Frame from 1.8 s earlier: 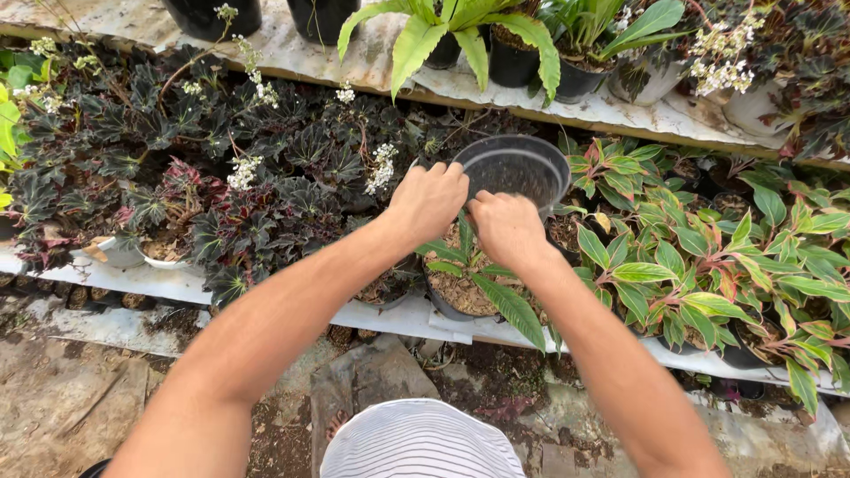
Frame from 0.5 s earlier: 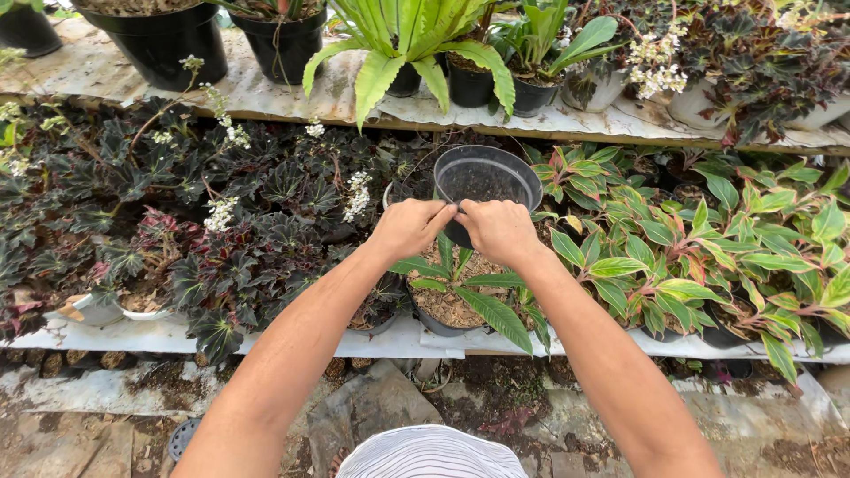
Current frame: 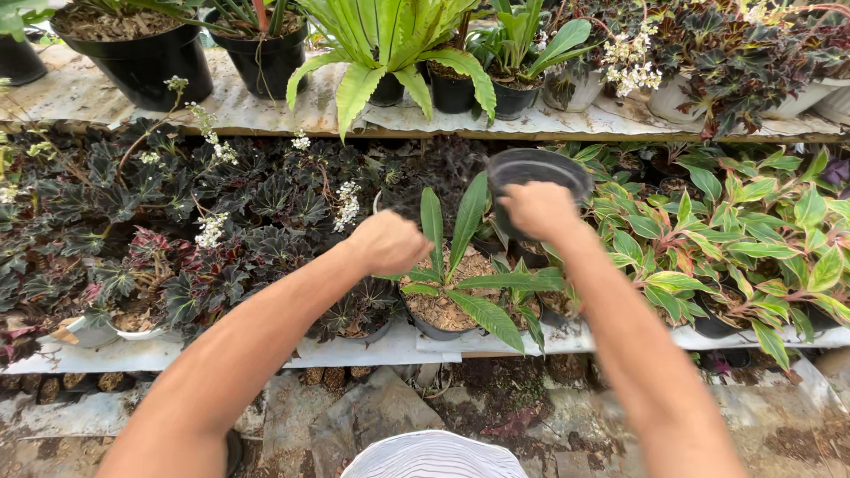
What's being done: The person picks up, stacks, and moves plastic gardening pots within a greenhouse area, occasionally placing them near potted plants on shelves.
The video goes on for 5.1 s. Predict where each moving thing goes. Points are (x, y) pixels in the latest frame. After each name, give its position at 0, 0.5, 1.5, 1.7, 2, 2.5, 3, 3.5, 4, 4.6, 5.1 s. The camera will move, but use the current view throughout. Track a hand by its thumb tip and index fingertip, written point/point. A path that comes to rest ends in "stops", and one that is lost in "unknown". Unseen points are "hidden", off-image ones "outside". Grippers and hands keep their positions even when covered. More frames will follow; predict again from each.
wide black plastic pot: (538, 186) (498, 216) (425, 223) (423, 240) (443, 226) (480, 206) (476, 211) (451, 244) (465, 184) (491, 217) (476, 222)
left hand: (427, 248)/(403, 254) (424, 195)/(414, 181) (428, 195)/(415, 197) (421, 208)/(409, 217) (423, 207)/(418, 201) (417, 218)/(418, 212) (425, 229)/(420, 224) (436, 226)/(428, 244) (432, 224)/(420, 250) (418, 154)/(408, 167) (424, 192)/(409, 200)
right hand: (499, 202)/(508, 196) (492, 263)/(499, 252) (436, 226)/(446, 236) (437, 225)/(444, 235) (436, 229)/(444, 236) (455, 245)/(449, 237) (466, 261)/(457, 249) (441, 243)/(451, 234) (455, 217)/(459, 215) (504, 277)/(492, 266) (502, 285)/(501, 275)

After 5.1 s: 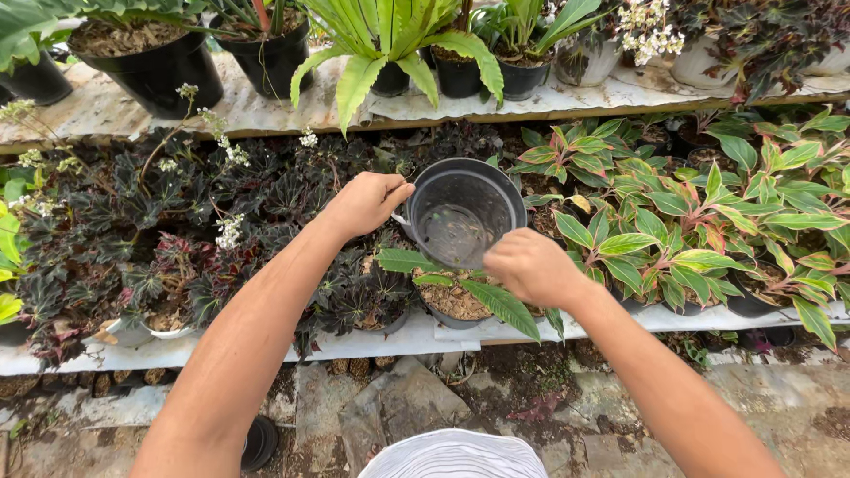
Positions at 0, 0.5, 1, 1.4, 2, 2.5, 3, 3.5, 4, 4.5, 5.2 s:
wide black plastic pot: (465, 215) (434, 235) (428, 232) (431, 238) (449, 187) (475, 193) (476, 173) (518, 165) (477, 200) (274, 305) (204, 441)
left hand: (412, 188)/(398, 197) (422, 198)/(405, 213) (422, 201)/(411, 202) (418, 207)/(413, 204) (402, 230)/(403, 233) (428, 221)/(421, 218) (429, 199)/(429, 223) (417, 206)/(414, 216) (346, 225)/(347, 247) (196, 434)/(210, 444) outside
right hand: (496, 278)/(493, 267) (404, 228)/(420, 236) (423, 217)/(429, 226) (417, 229)/(435, 236) (438, 256)/(444, 260) (443, 234)/(450, 226) (446, 210)/(451, 203) (478, 169)/(482, 169) (467, 205)/(477, 193) (249, 308)/(263, 297) (198, 443)/(204, 431)

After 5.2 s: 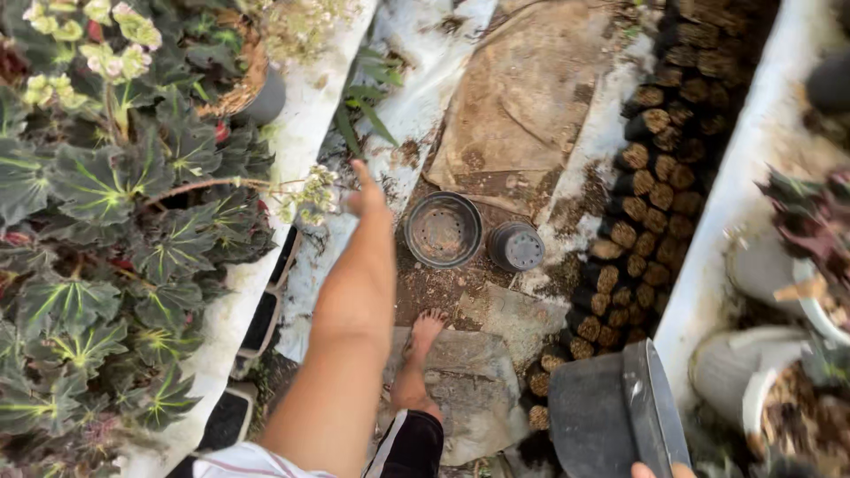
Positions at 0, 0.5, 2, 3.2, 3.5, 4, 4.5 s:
wide black plastic pot: (615, 414) (647, 386) (478, 210) stops
dirty black plastic pot: hidden hidden hidden (534, 230) (594, 235) outside outside
black plastic pot with wire: hidden hidden hidden (541, 236) (602, 253) outside outside
black plastic pot: (515, 247) (515, 247) (515, 247) (559, 252) (625, 287) outside outside
left hand: (355, 158)/(349, 202) (430, 316)/(430, 315) (440, 243)/(440, 255) (397, 356)/(397, 357) (466, 321)/(466, 315) outside outside
right hand: (620, 428)/(630, 423) (634, 408)/(645, 392) (505, 392)/(512, 378) (546, 259)/(601, 258) (637, 314)/(692, 313) outside outside

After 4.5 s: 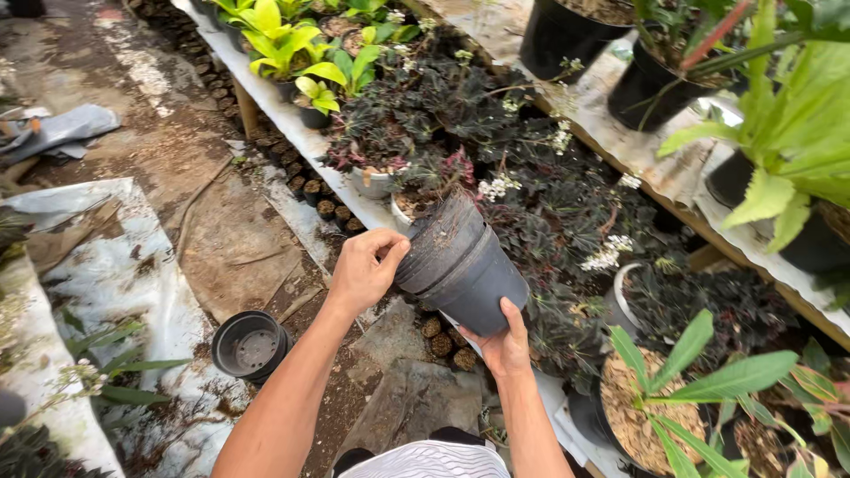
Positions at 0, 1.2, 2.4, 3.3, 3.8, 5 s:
dirty black plastic pot: (432, 239) (547, 197) (640, 240) (707, 67) (695, 64) (695, 64)
black plastic pot with wire: (448, 255) (838, 416) (799, 321) (766, 138) (700, 125) (591, 60)
black plastic pot: (475, 281) (796, 445) (821, 371) (752, 164) (690, 155) (618, 104)
left hand: (404, 244)/(403, 244) (516, 165)/(512, 169) (628, 280)/(629, 268) (678, 98)/(684, 90) (665, 73)/(696, 43) (566, 55)/(557, 66)
right hand: (506, 300)/(487, 287) outside/(788, 442) outside/(794, 361) (777, 204)/(733, 174) (715, 190)/(671, 165) (627, 138)/(618, 129)

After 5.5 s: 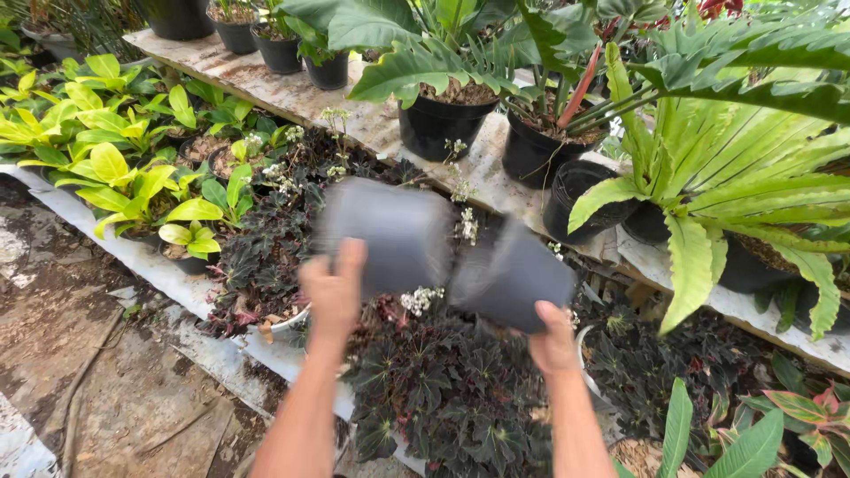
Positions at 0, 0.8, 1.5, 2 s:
black plastic pot with wire: (382, 239) (253, 260) outside outside
black plastic pot: (514, 276) (516, 224) (184, 439) outside
left hand: (357, 244)/(355, 270) (240, 269)/(237, 259) outside outside
right hand: (544, 313)/(538, 275) (558, 251)/(516, 226) (231, 430)/(173, 455) outside

